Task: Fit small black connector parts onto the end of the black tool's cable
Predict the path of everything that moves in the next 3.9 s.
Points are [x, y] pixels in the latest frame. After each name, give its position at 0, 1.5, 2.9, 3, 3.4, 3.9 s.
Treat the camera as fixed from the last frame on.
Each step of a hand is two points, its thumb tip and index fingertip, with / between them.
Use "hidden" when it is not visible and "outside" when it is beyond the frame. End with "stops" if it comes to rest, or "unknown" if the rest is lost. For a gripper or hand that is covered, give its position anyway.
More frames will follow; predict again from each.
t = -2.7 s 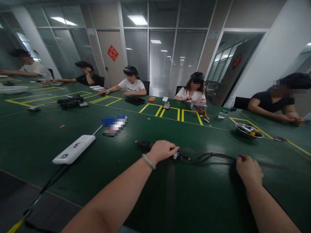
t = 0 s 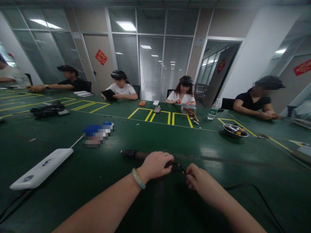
right hand: [189, 176]/[187, 177] [184, 168]/[182, 168] [180, 170]/[183, 171] [180, 170]/[183, 171] [179, 168]/[179, 164] [177, 166]/[175, 164]

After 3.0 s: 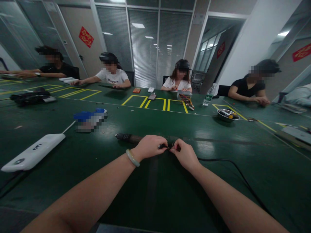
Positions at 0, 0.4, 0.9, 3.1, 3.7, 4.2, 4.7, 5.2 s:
black cylindrical tool with cable: [138, 140] [138, 140] [139, 140] hidden [182, 140] [139, 144] [138, 143] [134, 140]
left hand: [166, 149]/[167, 146] [166, 149]/[167, 147] [166, 150]/[167, 146] [159, 132]/[161, 127] [168, 137]/[172, 126] [169, 149]/[170, 131] [167, 148]/[169, 141] [159, 145]/[159, 142]
right hand: [173, 149]/[176, 150] [172, 147]/[172, 144] [171, 146]/[169, 145] unknown

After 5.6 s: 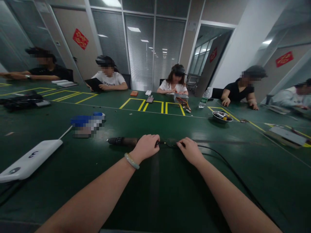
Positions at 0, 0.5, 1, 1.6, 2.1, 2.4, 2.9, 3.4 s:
left hand: [158, 145]/[159, 143] [161, 145]/[161, 144] [164, 150]/[166, 146] stops
right hand: [180, 142]/[180, 144] [172, 158]/[172, 159] [173, 151]/[174, 152] [172, 151]/[172, 152] [172, 151]/[173, 152] [172, 150]/[173, 151] [173, 150]/[173, 151] [171, 147]/[172, 147]

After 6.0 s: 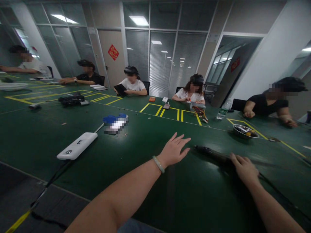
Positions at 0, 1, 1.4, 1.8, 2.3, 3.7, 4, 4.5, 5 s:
black cylindrical tool with cable: [219, 158] [159, 147] stops
left hand: [190, 150]/[192, 140] [184, 157]/[187, 149] [180, 160]/[182, 156] [183, 159]/[183, 157] stops
right hand: [233, 157]/[231, 156] [202, 171]/[203, 170] [198, 156]/[197, 157] [189, 161]/[190, 162] [190, 161]/[191, 162] [189, 157]/[189, 153] [190, 160]/[189, 158] [191, 162]/[190, 161] [189, 159]/[188, 159]

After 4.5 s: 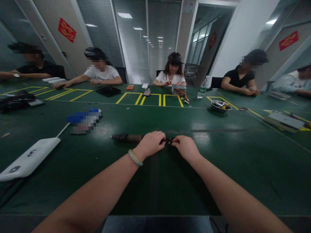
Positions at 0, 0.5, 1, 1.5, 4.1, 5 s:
black cylindrical tool with cable: [136, 138] [136, 138] [136, 138] [136, 138] [204, 133] [131, 139]
left hand: [164, 143]/[164, 141] [165, 143]/[165, 141] [165, 143]/[165, 141] [164, 142]/[164, 142] [165, 132]/[167, 121] [161, 135]/[161, 130]
right hand: [173, 144]/[172, 143] [171, 142]/[169, 142] [171, 142]/[170, 142] [168, 140]/[166, 138] [217, 126]/[216, 131] [198, 174]/[201, 156]

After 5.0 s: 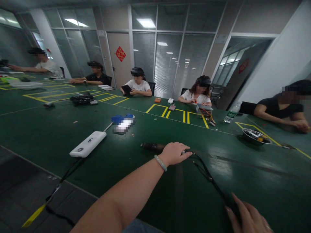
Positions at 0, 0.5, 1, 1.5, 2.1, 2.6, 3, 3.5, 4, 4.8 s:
left hand: [193, 154]/[190, 148] [193, 159]/[189, 154] [190, 161]/[190, 154] [191, 159]/[191, 155] [192, 159]/[192, 157] stops

